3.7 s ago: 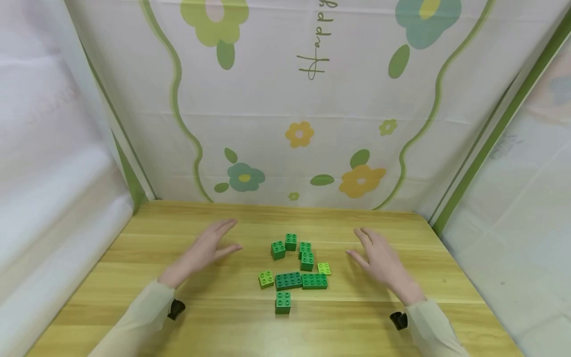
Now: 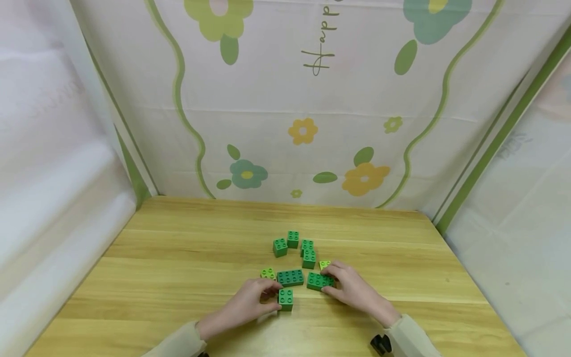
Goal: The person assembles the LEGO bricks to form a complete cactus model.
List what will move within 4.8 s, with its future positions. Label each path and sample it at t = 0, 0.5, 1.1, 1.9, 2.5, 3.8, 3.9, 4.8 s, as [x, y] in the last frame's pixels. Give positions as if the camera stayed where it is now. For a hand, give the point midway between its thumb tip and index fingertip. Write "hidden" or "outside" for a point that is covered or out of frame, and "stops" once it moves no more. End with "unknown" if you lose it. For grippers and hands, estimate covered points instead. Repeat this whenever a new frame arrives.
long green brick: [320, 283] [318, 282] [312, 285] [301, 290] [295, 292] stops
right hand: [321, 286] [320, 287] [313, 290] [302, 294] [295, 295] [292, 296] stops

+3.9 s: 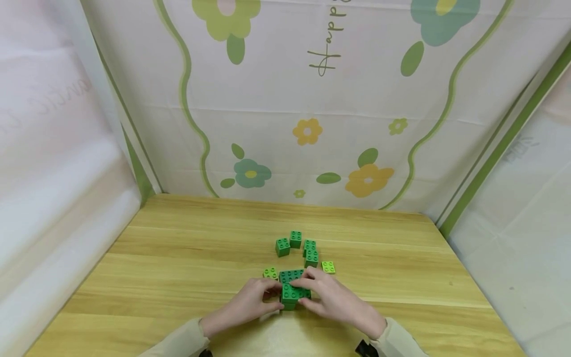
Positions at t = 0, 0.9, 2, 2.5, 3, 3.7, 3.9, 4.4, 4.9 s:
left hand: [285, 302] [285, 302] [284, 303] [284, 303] [277, 292] [270, 275] [270, 277] [270, 279] [269, 273]

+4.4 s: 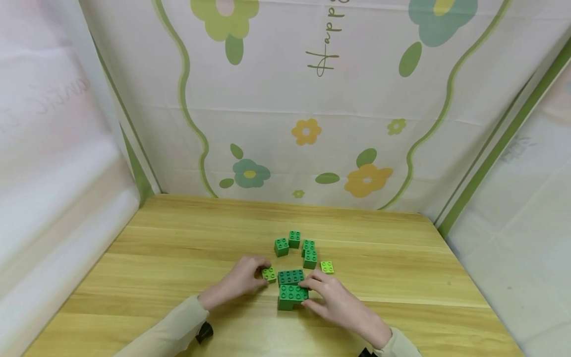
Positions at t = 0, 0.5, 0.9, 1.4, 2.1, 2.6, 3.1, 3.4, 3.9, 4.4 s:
lime square brick: [269, 275] [268, 270] [274, 270] [282, 276] [286, 284] [288, 288] stops
left hand: [269, 279] [268, 273] [274, 274] [281, 280] [287, 288] [288, 292] stops

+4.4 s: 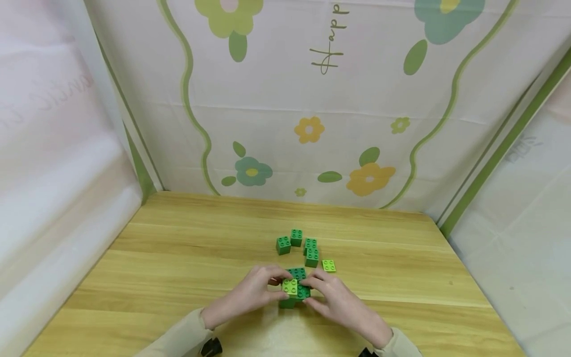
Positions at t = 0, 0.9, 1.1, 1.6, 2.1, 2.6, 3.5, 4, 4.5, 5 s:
long dark green brick: [297, 274] [297, 274] [297, 274] [297, 274] [297, 274] [293, 276] [294, 275] [293, 275] [289, 272] [286, 267]
left hand: [292, 292] [291, 293] [292, 293] [286, 287] [282, 277] [286, 279] [287, 280] [286, 278] [283, 274] [280, 269]

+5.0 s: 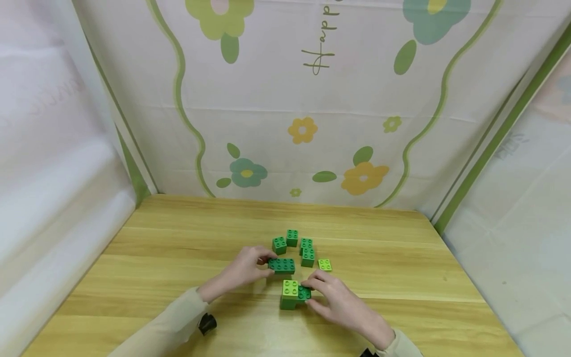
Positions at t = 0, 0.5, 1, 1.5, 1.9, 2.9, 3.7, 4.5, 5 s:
long dark green brick: [281, 267] [280, 263] [282, 265] [282, 266] [283, 270] [282, 279] stops
left hand: [275, 269] [273, 266] [273, 267] [275, 269] [275, 272] [274, 281] [274, 286] stops

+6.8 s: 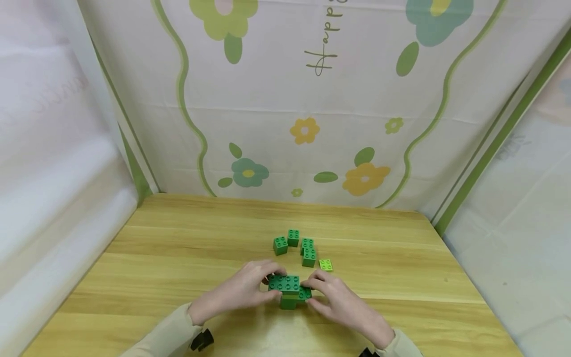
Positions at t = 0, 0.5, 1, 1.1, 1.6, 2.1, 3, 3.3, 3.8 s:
left hand: [283, 288] [283, 287] [284, 288] [284, 287] [281, 271] [277, 253] [277, 245] stops

